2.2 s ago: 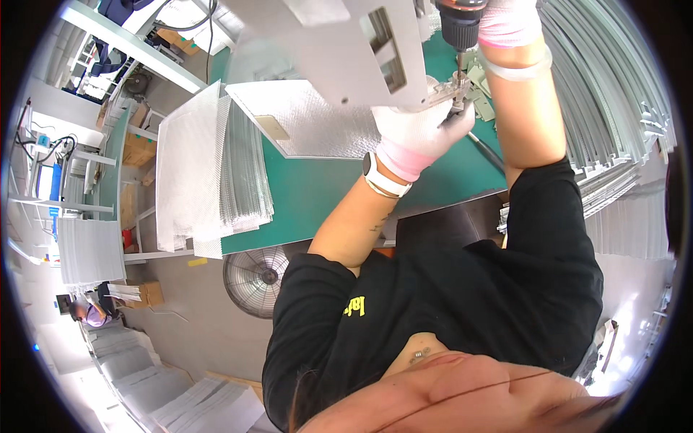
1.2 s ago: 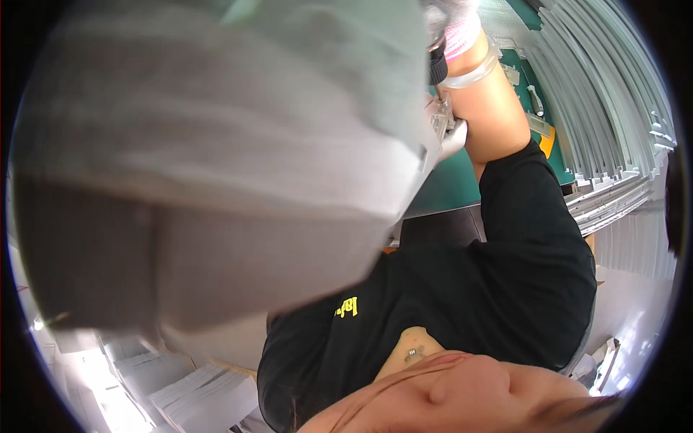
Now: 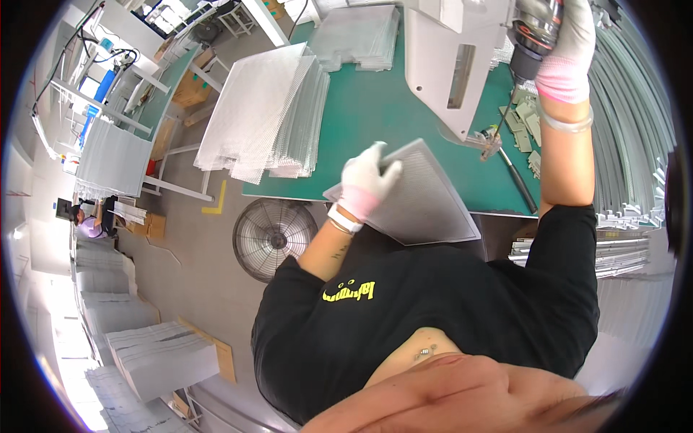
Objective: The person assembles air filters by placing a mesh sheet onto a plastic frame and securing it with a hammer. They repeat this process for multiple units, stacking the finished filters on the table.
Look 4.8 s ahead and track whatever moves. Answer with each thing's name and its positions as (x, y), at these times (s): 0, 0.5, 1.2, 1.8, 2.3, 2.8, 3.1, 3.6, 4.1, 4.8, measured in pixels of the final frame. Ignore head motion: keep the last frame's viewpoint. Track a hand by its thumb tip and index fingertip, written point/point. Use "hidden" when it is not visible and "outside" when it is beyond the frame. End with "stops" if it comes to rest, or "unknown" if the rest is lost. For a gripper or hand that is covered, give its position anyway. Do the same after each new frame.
drill with grey riveting attachment: (468, 56) (463, 70) (456, 102) (489, 125) (456, 113) (560, 7) stops
framed mesh filter: (414, 200) (434, 203) (450, 221) (456, 231) (460, 226) (448, 209) (481, 178) hidden hidden hidden
notched metal mesh sheet: (251, 110) (251, 110) (251, 110) (251, 110) (251, 110) (251, 110) (251, 110) (254, 101) (371, 118) (406, 144)
left hand: (394, 169)/(378, 144) (421, 180)/(426, 157) (447, 216)/(453, 191) (460, 230)/(471, 204) (454, 218)/(460, 192) (451, 191)/(447, 157) (354, 170)/(340, 148) (233, 157)/(231, 139) (418, 207)/(435, 178) (389, 173)/(376, 143)
right hand: outside outside (572, 32)/outside (557, 112)/(535, 92) (526, 73)/(521, 41) (568, 6)/outside (563, 218)/(577, 157) unknown

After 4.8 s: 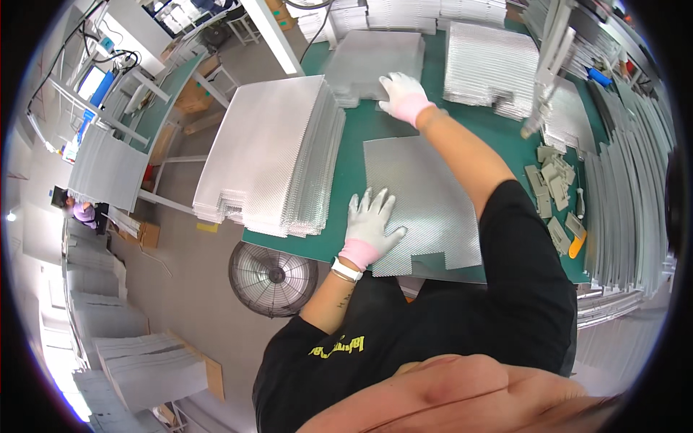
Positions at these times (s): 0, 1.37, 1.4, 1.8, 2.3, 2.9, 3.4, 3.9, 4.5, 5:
notched metal mesh sheet: (374, 60) (408, 185) (410, 184) (416, 199) stops
notched metal mesh sheet: (489, 62) (489, 62) (489, 62) (489, 62) (489, 62) (489, 62) (489, 62) (489, 62) (487, 59) (493, 45)
left hand: (401, 230)/(390, 196) (352, 186)/(324, 156) (359, 182)/(330, 152) (374, 183)/(367, 163) (375, 187)/(369, 166) (373, 187)/(365, 166) (373, 187)/(366, 167) (376, 189)/(369, 174) (390, 204)/(377, 168) (415, 59)/(412, 55)
right hand: (385, 99)/(385, 85) (478, 270)/(472, 265) (478, 267)/(472, 261) (475, 261)/(470, 253) (475, 264)/(467, 254) (475, 263)/(466, 253) (475, 263)/(467, 253) (508, 199)/(504, 190) (527, 68)/(541, 60) (554, 50)/(559, 38)

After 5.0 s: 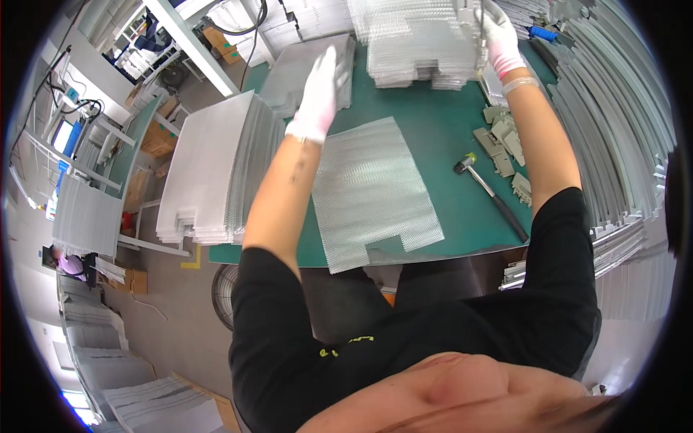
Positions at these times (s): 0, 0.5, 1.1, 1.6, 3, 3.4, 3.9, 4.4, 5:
notched metal mesh sheet: (417, 24) (419, 31) (377, 104) (363, 190) (366, 190) (366, 190) (366, 190) (366, 190) hidden
notched metal mesh sheet: (298, 74) (298, 74) hidden hidden (294, 83) (282, 79) (301, 182) (336, 183) (367, 203)
left hand: (332, 52)/(336, 51) (382, 24)/(360, 3) (333, 168)/(304, 142) (348, 237)/(313, 214) (343, 256)/(327, 218) (328, 253)/(320, 219) (235, 218)/(262, 182) (322, 231)/(294, 201) (346, 222)/(312, 192)
right hand: (477, 9)/outside (469, 37)/(478, 31) (459, 125)/(475, 78) (427, 214)/(431, 189) (330, 89)/(329, 78) (335, 6)/outside (428, 212)/(422, 208) (432, 226)/(446, 169) (440, 223)/(441, 187)

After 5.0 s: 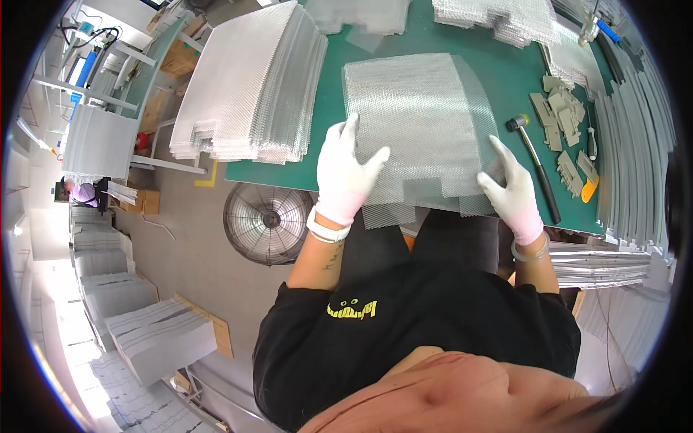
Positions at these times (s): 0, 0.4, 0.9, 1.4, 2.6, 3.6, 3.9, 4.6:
notched metal mesh sheet: (574, 56) (574, 56) (574, 56) (574, 56) (576, 50) (579, 52) (575, 48) (469, 58)
left hand: (385, 153)/(353, 114) (383, 140)/(354, 110) (381, 137)/(353, 107) (379, 141)/(355, 112) (351, 173)/(328, 133) (360, 194)/(337, 155) (365, 193)/(343, 153) (450, 137)/(444, 103)
right hand: (484, 177)/(492, 139) (475, 159)/(482, 126) (466, 158)/(473, 127) (460, 164)/(469, 134) (565, 40)/(581, 50) (564, 62)/(575, 67) (576, 44)/(590, 58) (474, 179)/(522, 127)

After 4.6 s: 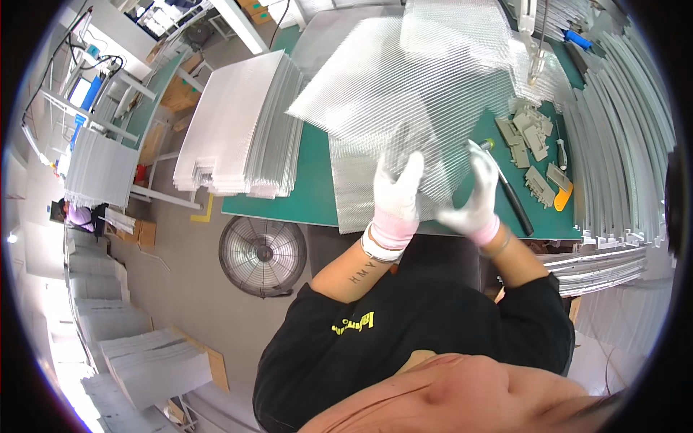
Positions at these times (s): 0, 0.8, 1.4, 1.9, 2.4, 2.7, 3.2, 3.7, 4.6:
notched metal mesh sheet: (401, 103) (378, 162) (384, 160) (384, 164) (384, 164) (384, 164) (376, 166) (376, 181) (379, 186)
grey-green plastic latch: hidden hidden hidden hidden (537, 139) (514, 176) (424, 257) (407, 234) (405, 240)
left hand: (409, 167)/(404, 138) (359, 194)/(331, 164) (361, 194)/(337, 165) (303, 275)/(292, 264) outside (259, 370)/(237, 362) (375, 212)/(375, 210) (380, 228)/(381, 222) (376, 237)/(380, 233)
right hand: (437, 202)/(473, 150) (436, 174)/(441, 144) (433, 178)/(438, 154) (529, 143)/(536, 125) (536, 137)/(538, 122) (510, 186)/(516, 168) (423, 265)/(424, 255) (410, 234)/(407, 234) (407, 240)/(404, 240)

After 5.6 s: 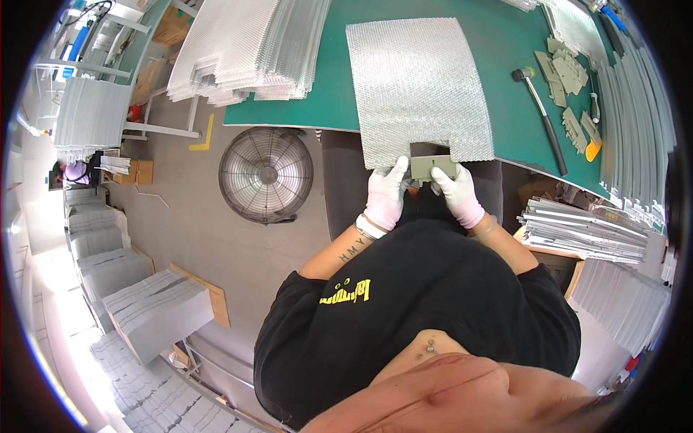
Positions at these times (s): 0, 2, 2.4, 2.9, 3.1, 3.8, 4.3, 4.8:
notched metal mesh sheet: (418, 90) (440, 114) (445, 120) (456, 75) (449, 78) (449, 78) (449, 78) (455, 82)
grey-green plastic latch: (432, 168) (476, 189) (480, 187) (460, 149) (451, 133) (451, 133) (451, 133) (433, 126)
aluminium frame strip: hidden hidden hidden (593, 231) (596, 230) (470, 244) (495, 222) (490, 227)
left hand: (403, 157)/(410, 159) (465, 162)/(480, 129) (469, 171)/(483, 139) (457, 134)/(477, 118) (461, 215)/(473, 211) (274, 165)/(309, 162) (390, 160)/(370, 138) (484, 135)/(495, 135)
right hand: (433, 166)/(429, 171) (485, 170)/(470, 166) (486, 169)/(476, 165) (518, 216)/(517, 211) (521, 211)/(521, 207) (617, 232)/(611, 220) (539, 86)/(529, 85) (509, 158)/(521, 133)

